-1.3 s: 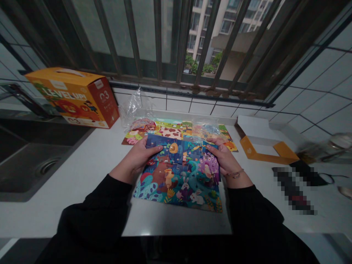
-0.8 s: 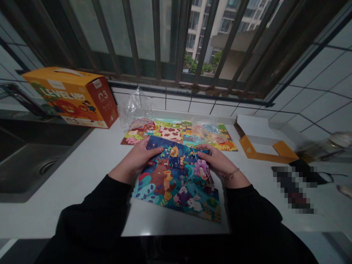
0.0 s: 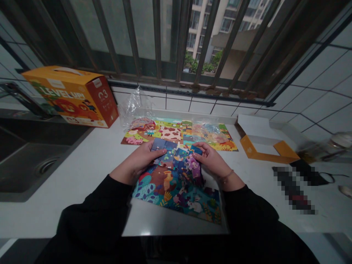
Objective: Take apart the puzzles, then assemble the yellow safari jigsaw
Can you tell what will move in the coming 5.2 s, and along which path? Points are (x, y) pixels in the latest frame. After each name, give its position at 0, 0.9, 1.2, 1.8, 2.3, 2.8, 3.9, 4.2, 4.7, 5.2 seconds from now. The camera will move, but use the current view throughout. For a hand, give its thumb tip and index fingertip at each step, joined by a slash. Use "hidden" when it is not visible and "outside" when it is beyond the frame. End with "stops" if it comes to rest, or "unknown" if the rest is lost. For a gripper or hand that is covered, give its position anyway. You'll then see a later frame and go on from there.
blue forest animal jigsaw puzzle: (177, 182) (178, 187) (179, 187) (180, 187) (179, 187) (180, 188) (180, 192) stops
left hand: (169, 152)/(168, 148) (183, 156)/(184, 153) (183, 155)/(183, 153) (184, 160)/(180, 148) (180, 150)/(179, 147) (180, 151)/(181, 154) (180, 160)/(180, 157) (182, 164)/(187, 152) (174, 168)/(173, 161) (167, 161)/(177, 161)
right hand: (191, 156)/(192, 147) (184, 153)/(187, 148) (184, 152)/(185, 149) (184, 154)/(186, 147) (186, 152)/(189, 149) (184, 155)/(188, 152) (189, 150)/(191, 146) (184, 158)/(186, 149) (188, 151)/(190, 148) (185, 158)/(183, 155)

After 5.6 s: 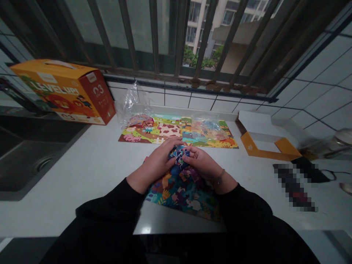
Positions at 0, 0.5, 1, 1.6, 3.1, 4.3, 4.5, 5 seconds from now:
stack of blue jigsaw pieces: (180, 155) (182, 155) (186, 151) (188, 150) (188, 155) (195, 147) stops
left hand: (174, 158)/(185, 145) (177, 163)/(188, 145) (173, 163)/(169, 156) (176, 154)/(176, 146) (184, 176)/(189, 148) (183, 187)/(186, 174) (180, 190)/(183, 176) (174, 184)/(174, 172)
right hand: (182, 159)/(182, 153) (182, 154)/(185, 147) (184, 153)/(183, 149) (189, 146)/(191, 146) (183, 161)/(187, 150) (189, 149)/(195, 141) stops

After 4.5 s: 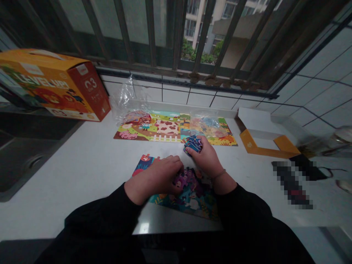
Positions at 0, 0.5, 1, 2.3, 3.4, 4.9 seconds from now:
stack of blue jigsaw pieces: (193, 144) (194, 144) (184, 151) (197, 142) (197, 144) (186, 152)
left hand: (178, 188)/(181, 175) (172, 183)/(171, 171) (175, 166)/(171, 156) (183, 176)/(184, 168) (186, 187)/(193, 167) (174, 188)/(178, 176)
right hand: (187, 147)/(193, 139) (187, 147)/(194, 138) (179, 158)/(180, 145) (194, 138)/(196, 140) (191, 144)/(197, 139) (182, 160)/(184, 148)

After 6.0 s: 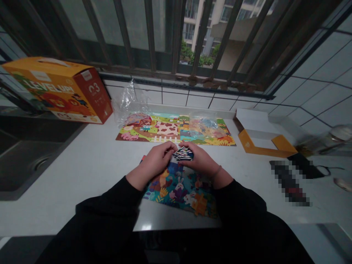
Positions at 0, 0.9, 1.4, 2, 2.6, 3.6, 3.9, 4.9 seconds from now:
stack of blue jigsaw pieces: (183, 154) (181, 153) (181, 153) (185, 154) (193, 145) (187, 148) (185, 149) (196, 143)
left hand: (174, 151)/(176, 153) (173, 141)/(178, 142) (176, 139)/(180, 138) (184, 148)/(185, 139) (195, 186)/(195, 174) (178, 150)/(181, 148) (177, 149)/(181, 143) (180, 167)/(185, 168)
right hand: (179, 164)/(178, 147) (177, 163)/(174, 145) (178, 161)/(174, 148) (178, 159)/(176, 147) (187, 149)/(187, 141) (180, 155)/(182, 140) (179, 157)/(181, 141) (187, 144)/(194, 140)

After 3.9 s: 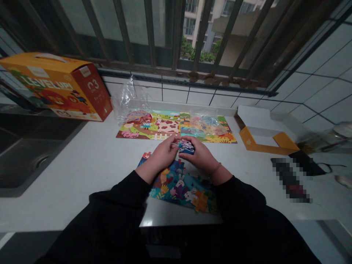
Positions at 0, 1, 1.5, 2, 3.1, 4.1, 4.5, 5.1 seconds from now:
blue forest animal jigsaw puzzle: (178, 186) (178, 186) (178, 186) (178, 186) (178, 186) (172, 168) (169, 167) (168, 167)
stack of blue jigsaw pieces: (186, 147) (197, 140) (190, 145) (189, 145) (188, 148) (192, 147) stops
left hand: (178, 147)/(182, 141) (181, 164)/(185, 165) (176, 152)/(179, 150) (180, 152)/(180, 145) (180, 152)/(183, 144) (172, 163)/(174, 148) (131, 159)/(129, 167) (145, 158)/(139, 160)
right hand: (179, 155)/(181, 138) (188, 142)/(194, 138) (182, 152)/(188, 143) (181, 152)/(186, 141) (182, 154)/(185, 144) (183, 155)/(186, 144) (184, 153)/(187, 144) (185, 152)/(187, 143)

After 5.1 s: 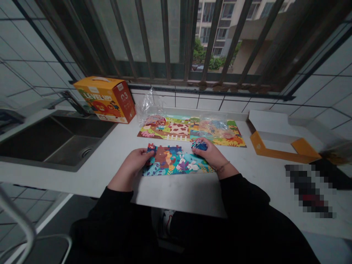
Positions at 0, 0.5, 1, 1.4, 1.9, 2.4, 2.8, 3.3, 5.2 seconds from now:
left hand: (158, 153)/(154, 154) (163, 150)/(159, 148) (157, 150)/(153, 148) (155, 150)/(151, 148) (163, 148)/(159, 146) (194, 147)/(193, 141) (188, 144)/(187, 139) (190, 140)/(189, 143) (171, 145)/(168, 143)
right hand: (191, 150)/(194, 143) (192, 148)/(195, 142) (194, 145)/(198, 141) (196, 144)/(199, 140) (195, 145)/(197, 141) (198, 139)/(197, 141) (199, 138)/(199, 139) (198, 139)/(198, 140) (196, 139)/(196, 141)

